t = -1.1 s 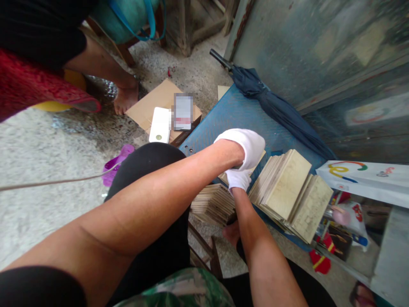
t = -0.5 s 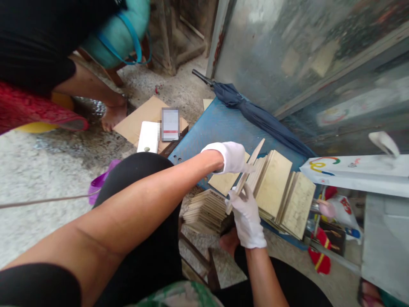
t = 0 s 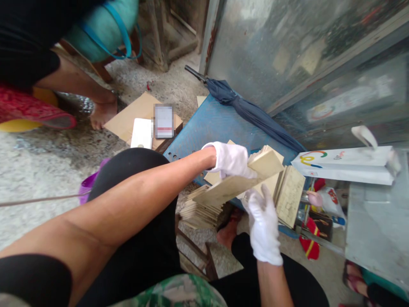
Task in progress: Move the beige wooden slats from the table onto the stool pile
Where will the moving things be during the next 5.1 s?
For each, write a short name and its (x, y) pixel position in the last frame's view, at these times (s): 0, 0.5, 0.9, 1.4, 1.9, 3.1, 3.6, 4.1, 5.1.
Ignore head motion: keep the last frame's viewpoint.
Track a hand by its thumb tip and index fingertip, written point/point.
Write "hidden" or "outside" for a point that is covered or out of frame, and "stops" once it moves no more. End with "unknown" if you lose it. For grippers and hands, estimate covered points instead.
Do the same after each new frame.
beige wooden slat: (235, 183) (252, 219) (224, 239) (198, 241) (197, 237) hidden hidden hidden hidden
beige wooden slat: (214, 177) (214, 177) (214, 177) (214, 177) (214, 177) (225, 154) (232, 155) (244, 153) hidden
left hand: (262, 179)/(236, 180) (261, 227)/(243, 216) (225, 225)/(229, 224) (233, 201)/(238, 195) (234, 181)/(235, 176) unknown
right hand: (252, 196)/(261, 185) (289, 227)/(287, 218) (249, 254)/(249, 244) (210, 242)/(204, 234) (207, 233)/(203, 226) (204, 173)/(231, 172) (211, 178)/(227, 170) (215, 178)/(224, 171) (310, 231)/(305, 225)

